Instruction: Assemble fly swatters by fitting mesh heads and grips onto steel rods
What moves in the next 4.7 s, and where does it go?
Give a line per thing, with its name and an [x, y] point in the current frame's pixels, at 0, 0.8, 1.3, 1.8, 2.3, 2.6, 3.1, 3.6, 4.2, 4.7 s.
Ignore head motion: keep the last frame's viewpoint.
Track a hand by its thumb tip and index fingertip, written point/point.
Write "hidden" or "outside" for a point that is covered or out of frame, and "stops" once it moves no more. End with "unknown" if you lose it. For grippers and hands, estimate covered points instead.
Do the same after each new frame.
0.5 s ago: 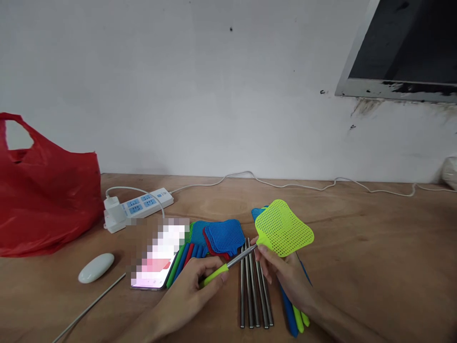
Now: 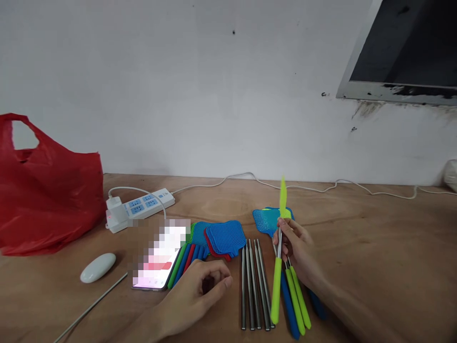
lime green fly swatter: [279, 248] [274, 262] [274, 267] stops
steel rod: [266, 286] [266, 286] [268, 285] [270, 285] [270, 254] [282, 242] [260, 243] [253, 254] [272, 234] [268, 238]
blue grip: [201, 253] [201, 257] [201, 259] [206, 266] [217, 278] [219, 283] [218, 279] [221, 280] [278, 290] [299, 287]
left hand: [233, 276]/[226, 292] [222, 264]/[216, 279] [205, 254]/[197, 256] [209, 261]/[202, 272] [224, 280]/[219, 294] [226, 281]/[223, 293] [228, 278]/[229, 282] [229, 281]/[229, 283] [230, 275]/[238, 254] [225, 271]/[234, 257]
right hand: [278, 219]/[278, 230] [268, 241]/[276, 251] [264, 259]/[272, 266] [264, 257]/[270, 266] [268, 235]/[274, 240] [284, 222]/[286, 228] [268, 230]/[268, 235] [251, 257]/[246, 258] [271, 224]/[267, 236] [263, 229]/[259, 244]

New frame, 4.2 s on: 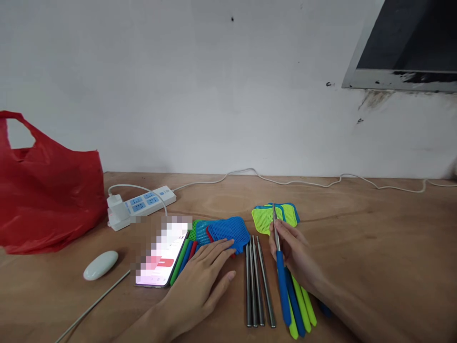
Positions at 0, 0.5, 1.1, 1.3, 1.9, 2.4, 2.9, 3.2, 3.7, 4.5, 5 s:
steel rod: [276, 231] [271, 236] [271, 239] [268, 242] [267, 244] [267, 245] [264, 259] [262, 269] [266, 265] [268, 270] [268, 271]
blue grip: [283, 289] [305, 286] [309, 292] [308, 293] [308, 292] [308, 295] [318, 303] [320, 306] [323, 304] [324, 310] [325, 313]
blue mesh swatter head: [231, 233] [226, 238] [225, 242] [224, 245] [224, 251] [225, 251] [220, 242] [218, 240] [221, 235] [223, 237] [224, 238]
left hand: [232, 273]/[241, 252] [228, 268]/[236, 254] [227, 267]/[231, 243] [228, 268]/[229, 250] [223, 275]/[222, 246] [225, 276]/[220, 248] [226, 255]/[213, 231] [224, 252]/[212, 232] [224, 251]/[215, 232] [217, 253]/[216, 239] [217, 254]/[216, 242]
right hand: [274, 221]/[270, 232] [266, 226]/[262, 240] [263, 229]/[273, 251] [258, 234]/[269, 256] [258, 235]/[267, 258] [258, 237]/[267, 259] [253, 249]/[246, 272] [251, 262]/[245, 289] [252, 257]/[249, 280] stops

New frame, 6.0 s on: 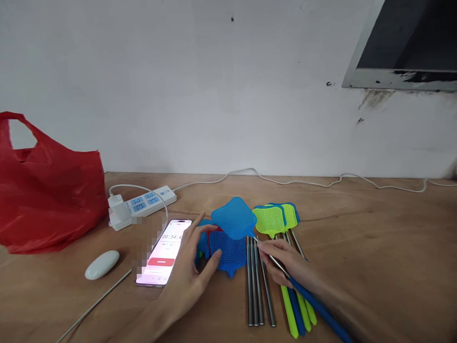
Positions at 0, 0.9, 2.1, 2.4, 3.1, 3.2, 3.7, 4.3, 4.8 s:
steel rod: [271, 257] [276, 238] [258, 249] [249, 262] [254, 259] [254, 257] [252, 257] [252, 260] [256, 255]
blue grip: [318, 307] [253, 277] [226, 281] [216, 287] stops
blue mesh swatter head: [234, 218] [299, 200] [292, 210] [291, 224] [299, 218] [302, 215] [297, 214] [292, 223] [304, 210]
left hand: [217, 248]/[217, 231] [233, 264]/[231, 276] [237, 278]/[217, 302] [240, 277]/[222, 300] stops
right hand: [257, 241]/[265, 264] [279, 220]/[278, 237] [271, 233]/[271, 235] [261, 248]/[261, 252] [268, 241]/[267, 244] [272, 234]/[271, 236] [271, 235]/[269, 237] [258, 249]/[254, 252] [273, 231]/[271, 238]

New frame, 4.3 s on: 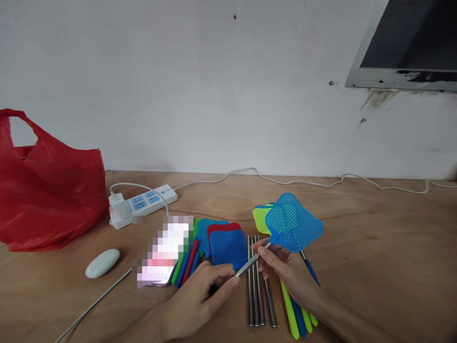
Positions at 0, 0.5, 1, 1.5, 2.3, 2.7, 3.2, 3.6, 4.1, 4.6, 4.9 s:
steel rod: [253, 259] [257, 254] [258, 252] [244, 255] [255, 245] [254, 245] [256, 247] [283, 246] [275, 253] [272, 254] [273, 258]
blue grip: [215, 290] [216, 288] [216, 287] [214, 282] [222, 271] [223, 273] [224, 278] [289, 302] [298, 309] [283, 308] [284, 310]
blue mesh swatter head: [293, 223] [307, 210] [308, 209] [283, 219] [294, 212] [290, 213] [292, 211] [282, 197] [257, 214] [265, 213] [263, 219]
left hand: [241, 279]/[222, 299] [239, 277]/[221, 299] [240, 280]/[229, 299] [235, 274]/[233, 290] [235, 270]/[232, 285] [236, 271]/[233, 285] [237, 272]/[233, 292] [239, 276]/[229, 297] [220, 277]/[228, 274] [210, 248]/[207, 252] [210, 251]/[199, 265]
right hand: [259, 248]/[255, 251] [275, 230]/[272, 238] [298, 215]/[295, 226] [266, 235]/[261, 245] [281, 221]/[290, 249] [277, 223]/[284, 247] [270, 232]/[262, 234] [277, 219]/[276, 229] [262, 235]/[268, 227] [263, 236]/[269, 239] [268, 241]/[269, 245]

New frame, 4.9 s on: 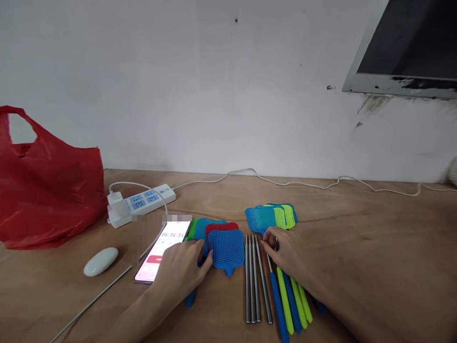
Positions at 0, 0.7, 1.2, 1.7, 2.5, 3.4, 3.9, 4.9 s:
steel rod: [264, 281] [264, 280] [266, 277] [276, 235] [267, 232] [258, 243] [251, 245] [267, 247]
blue grip: [191, 296] [194, 288] [195, 288] [195, 289] [213, 268] [212, 266] [206, 267] [267, 304]
left hand: [208, 250]/[198, 264] [207, 254]/[201, 264] [214, 253]/[208, 259] [208, 249]/[193, 264] [226, 264]/[222, 269] [228, 256]/[223, 267] [227, 254]/[221, 267] [211, 268]/[206, 280]
right hand: [265, 241]/[267, 245] [262, 260]/[267, 264] [261, 254]/[267, 263] [277, 223]/[277, 229] [273, 224]/[269, 228] [262, 233]/[254, 233] [263, 235]/[259, 243] [260, 234]/[267, 244]

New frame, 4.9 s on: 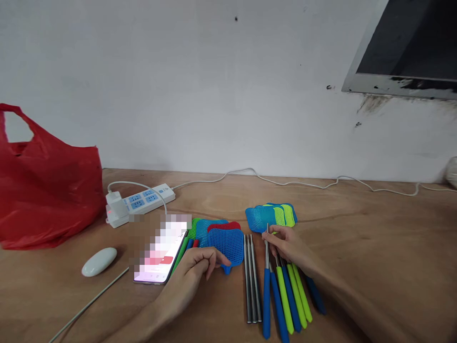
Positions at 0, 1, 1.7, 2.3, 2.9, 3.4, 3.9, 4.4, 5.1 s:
steel rod: [267, 247] [261, 256] [263, 257] [264, 261] [265, 262] [269, 251] [269, 261] [264, 270] [269, 274]
blue grip: [267, 303] [273, 311] [274, 312] [270, 315] [270, 316] [269, 310] [326, 299] [325, 308] [325, 315]
blue mesh swatter head: [226, 247] [226, 247] [226, 247] [227, 247] [226, 254] [227, 254] [220, 237] stops
left hand: [210, 267]/[206, 280] [212, 259]/[208, 275] [210, 260]/[215, 269] [225, 266]/[225, 237] [223, 278]/[221, 249] [223, 278]/[220, 248] [228, 256]/[216, 233] [227, 256]/[217, 231] [211, 233]/[210, 216]
right hand: [260, 234]/[267, 243] [259, 247]/[263, 251] [261, 246]/[265, 248] [263, 252]/[271, 262] [264, 257]/[270, 261] [264, 239]/[273, 249] [255, 251]/[254, 272] [251, 262]/[241, 282] [249, 260]/[244, 282]

